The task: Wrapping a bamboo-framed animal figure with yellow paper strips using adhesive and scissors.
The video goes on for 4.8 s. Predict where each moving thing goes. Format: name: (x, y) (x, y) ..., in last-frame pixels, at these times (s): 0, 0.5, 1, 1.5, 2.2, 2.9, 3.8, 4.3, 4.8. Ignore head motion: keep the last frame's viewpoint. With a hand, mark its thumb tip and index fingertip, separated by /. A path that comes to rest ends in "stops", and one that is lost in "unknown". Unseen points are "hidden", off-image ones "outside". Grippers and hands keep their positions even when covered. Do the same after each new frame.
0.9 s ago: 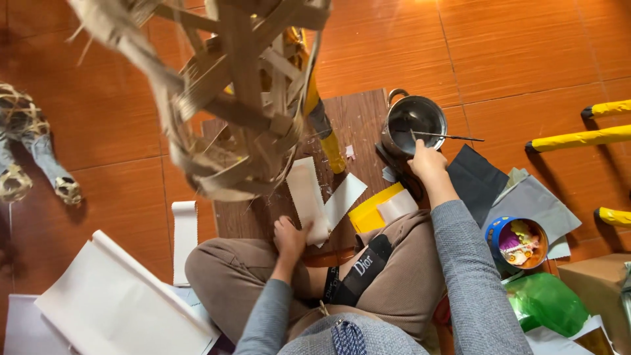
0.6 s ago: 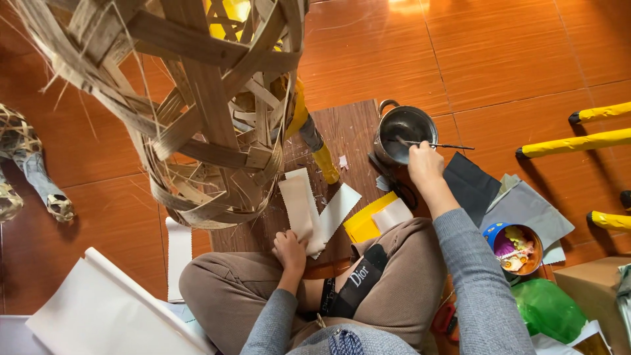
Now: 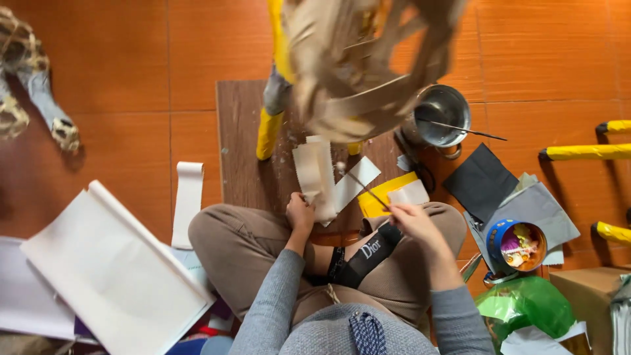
thin glue brush: (364, 187) (324, 179) (331, 226) (397, 177) (439, 146) (439, 146) (439, 146) (439, 146) (448, 123)
yellow paper strip with white back: (311, 177) (314, 183) (312, 172) (312, 165) (335, 186) (290, 72) (329, 91) (329, 79) (330, 64)
yellow paper strip with white back: hidden hidden hidden hidden (328, 198) (328, 198) (328, 198) (328, 198) (332, 164)
left hand: (314, 205)/(303, 196) (315, 204)/(301, 199) (306, 191)/(313, 191) (307, 184)/(321, 183) (319, 191)/(305, 165) (273, 65)/(275, 44) (280, 39)/(292, 23) (268, 34)/(251, 10) (331, 197)/(313, 189)
right hand: (394, 209)/(386, 207) (347, 204)/(340, 189) (361, 248)/(351, 232) (417, 219)/(413, 206) (353, 179)/(350, 175) (396, 59)/(391, 47) (340, 69)/(339, 54) (382, 52)/(375, 31) (448, 141)/(448, 137)

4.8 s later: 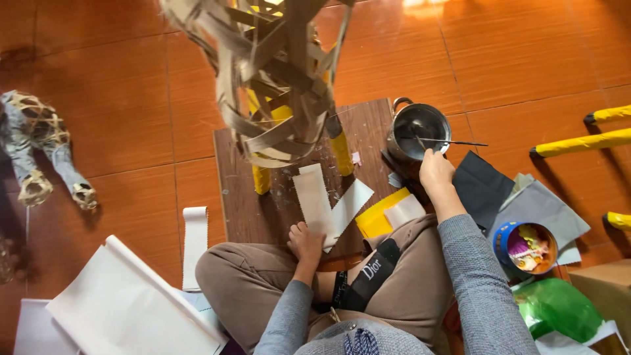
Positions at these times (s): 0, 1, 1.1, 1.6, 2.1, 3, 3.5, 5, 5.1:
thin glue brush: (422, 145) (309, 216) (296, 214) (313, 242) (313, 256) (437, 194) stops
yellow paper strip with white back: (313, 202) (294, 218) (295, 218) (295, 205) (296, 202) (324, 254) (259, 169) (309, 135) (311, 138)
left hand: (324, 233)/(305, 227) (306, 237)/(293, 231) (305, 238)/(294, 232) (301, 228)/(310, 227) (300, 225)/(311, 224) (311, 225)/(295, 201) (238, 134)/(246, 123) (268, 92)/(262, 89) (268, 93)/(266, 86)
right hand: (428, 161)/(428, 157) (342, 231)/(333, 220) (328, 225)/(318, 215) (347, 267)/(335, 251) (342, 278)/(333, 263) (335, 218)/(333, 215) (369, 85)/(357, 91) (338, 78)/(334, 76) (338, 82)/(333, 90)

